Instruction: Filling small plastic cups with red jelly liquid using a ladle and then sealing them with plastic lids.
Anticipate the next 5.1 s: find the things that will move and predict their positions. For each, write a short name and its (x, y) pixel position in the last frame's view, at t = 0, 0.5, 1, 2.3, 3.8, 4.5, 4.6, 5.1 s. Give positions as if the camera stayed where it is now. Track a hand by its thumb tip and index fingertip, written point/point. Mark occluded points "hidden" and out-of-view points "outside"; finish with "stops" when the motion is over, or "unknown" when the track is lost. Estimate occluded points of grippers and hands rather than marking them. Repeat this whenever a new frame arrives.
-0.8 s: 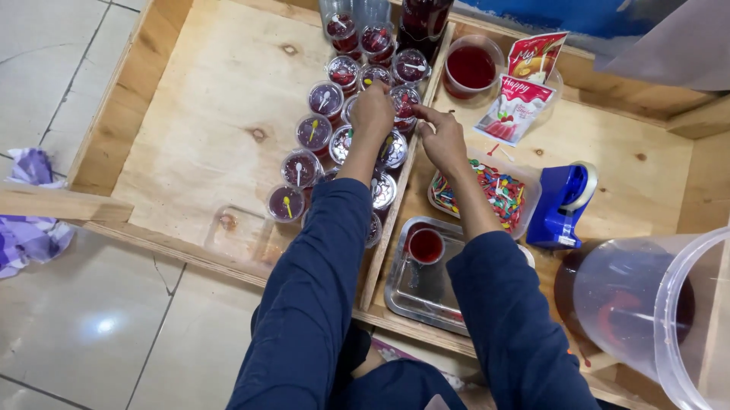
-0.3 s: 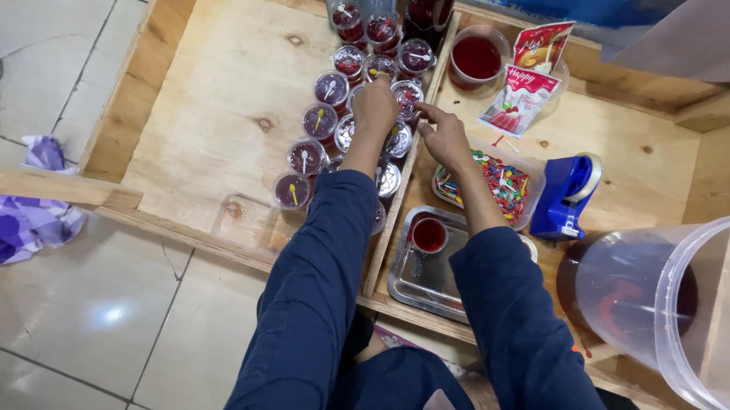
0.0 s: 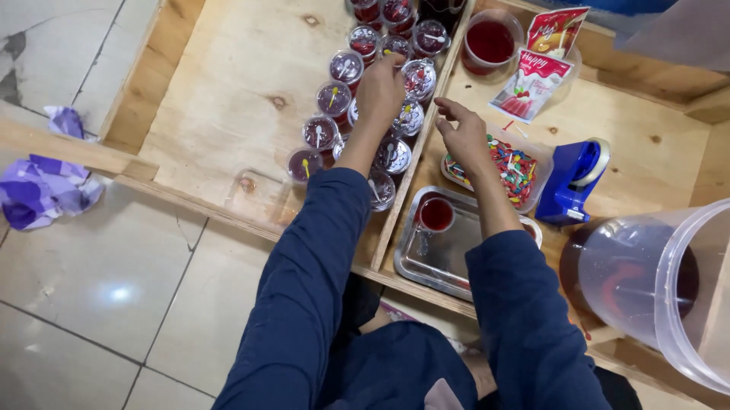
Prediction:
empty clear plastic cup: hidden (346, 244) (340, 227) (501, 287) (502, 281) stops
orange plastic ladle: hidden (527, 278) (527, 278) (527, 278) (623, 291) (650, 277) (640, 289) (655, 253)
left hand: (397, 75)/(400, 60) (341, 225)/(347, 215) (338, 249)/(342, 227) (511, 272)/(505, 261) (507, 266)/(508, 257) stops
right hand: (440, 122)/(436, 100) (368, 238)/(361, 225) (348, 245)/(348, 226) (523, 285)/(519, 274) (653, 301)/(647, 296) (676, 290)/(669, 286) (664, 296)/(655, 290) (669, 272)/(667, 267)

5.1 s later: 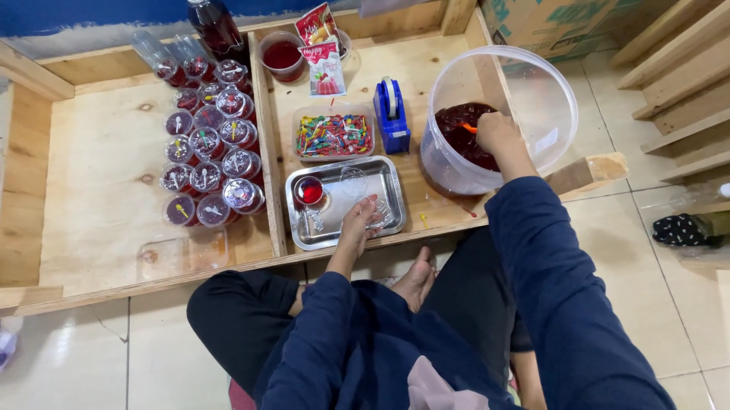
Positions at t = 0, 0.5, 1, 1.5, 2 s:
orange plastic ladle: (470, 129) (475, 167) (475, 134) (453, 167) (470, 129)
right hand: (483, 135)/(483, 133) (484, 161)/(479, 161) (491, 137)/(488, 138) (471, 160)/(466, 157) (486, 124)/(491, 122)

